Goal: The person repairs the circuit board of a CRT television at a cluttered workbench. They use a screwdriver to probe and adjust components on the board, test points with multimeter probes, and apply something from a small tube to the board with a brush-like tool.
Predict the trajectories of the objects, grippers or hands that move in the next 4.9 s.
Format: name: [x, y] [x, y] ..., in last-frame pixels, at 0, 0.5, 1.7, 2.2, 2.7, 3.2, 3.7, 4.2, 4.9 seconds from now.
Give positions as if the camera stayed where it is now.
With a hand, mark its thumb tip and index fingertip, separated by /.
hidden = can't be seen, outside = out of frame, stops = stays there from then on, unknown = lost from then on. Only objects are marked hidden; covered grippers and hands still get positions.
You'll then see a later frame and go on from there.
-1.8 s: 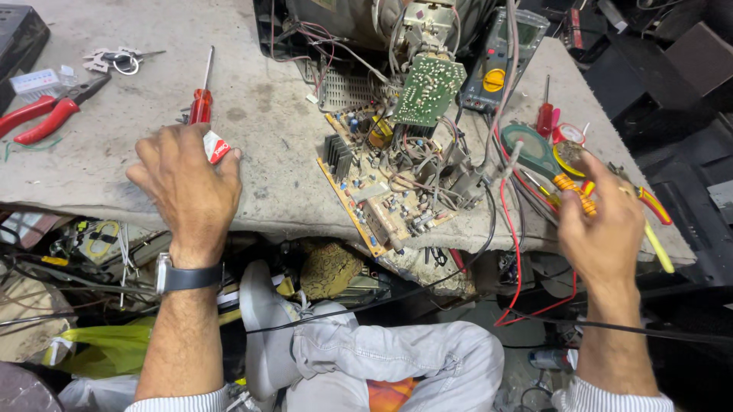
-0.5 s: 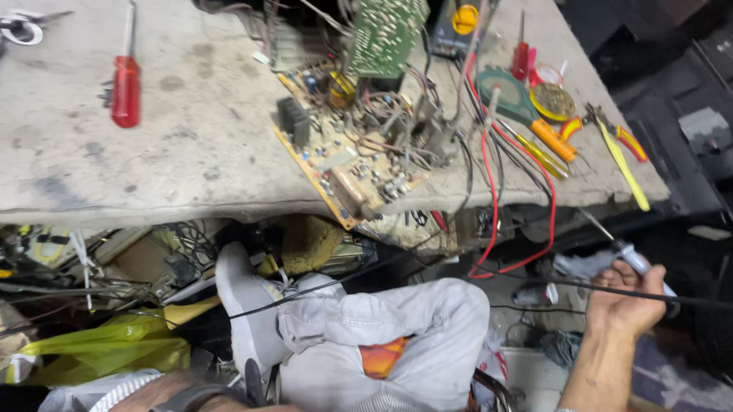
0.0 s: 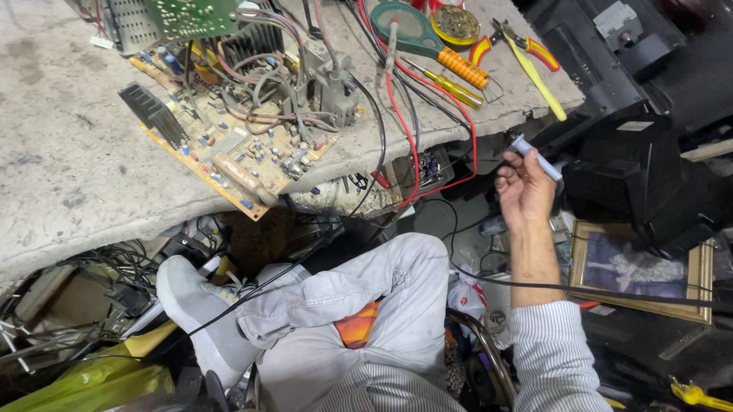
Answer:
yellow toothbrush: [534, 76] [530, 62] [484, 30] [491, 31] [507, 37] [335, 3] outside outside outside
small red and white tube: hidden hidden [96, 182] [82, 174] [88, 174] [90, 160] stops
right hand: [535, 151]/[520, 151] [547, 80]/[559, 77] [498, 52]/[492, 37] [504, 45]/[501, 33] [517, 39]/[508, 31] [382, 20]/outside outside outside outside

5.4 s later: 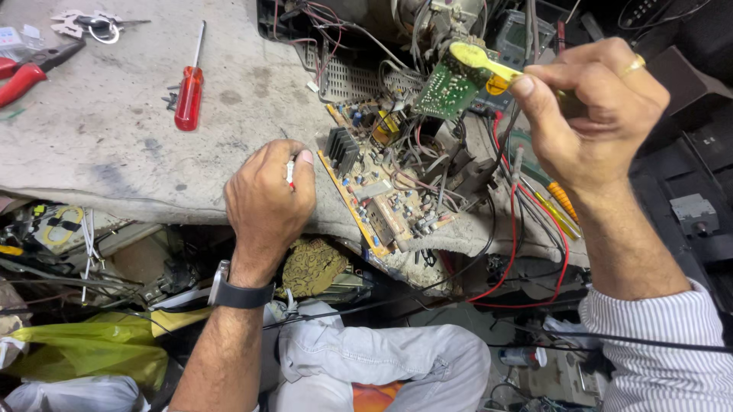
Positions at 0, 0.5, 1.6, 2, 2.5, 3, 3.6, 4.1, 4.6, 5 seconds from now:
yellow toothbrush: [506, 73] [474, 131] [495, 126] [472, 133] [504, 103] [499, 108] [500, 103] [515, 95] [535, 104] [492, 139]
small red and white tube: [291, 173] [283, 158] [414, 34] [415, 37] hidden hidden hidden hidden hidden hidden
left hand: [306, 154]/[301, 152] [320, 133]/[314, 126] [449, 41]/[435, 40] [452, 41]/[441, 35] [449, 42]/[433, 48] [445, 42]/[432, 45] [443, 48]/[434, 49] [443, 47]/[429, 51] [438, 47]/[425, 51] [438, 53]/[422, 59]
right hand: [508, 93]/[518, 92] [477, 129]/[496, 130] [499, 119]/[510, 115] [481, 126]/[499, 128] [511, 103]/[522, 102] [497, 99]/[516, 101] [501, 99]/[514, 99] [500, 95]/[519, 97] [520, 109]/[536, 110] [492, 133]/[507, 133]

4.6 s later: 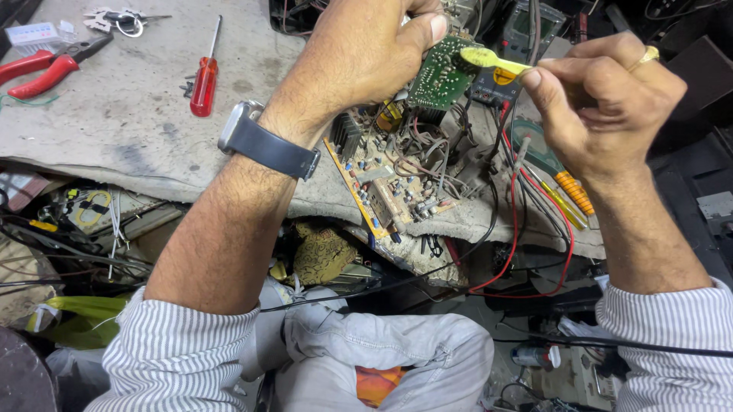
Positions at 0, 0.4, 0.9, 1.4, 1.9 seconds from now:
yellow toothbrush: [518, 69] [482, 111] [674, 182] [629, 196] [629, 196]
small red and white tube: hidden hidden [390, 34] [341, 140] [378, 126]
left hand: [437, 26]/[424, 31] [436, 32]/[421, 39] [433, 28]/[422, 21] [376, 112]/[372, 114] [410, 111]/[402, 101]
right hand: [517, 86]/[533, 87] [491, 112]/[507, 113] [678, 208]/[686, 197] [651, 189]/[671, 177] [657, 317]/[613, 307]

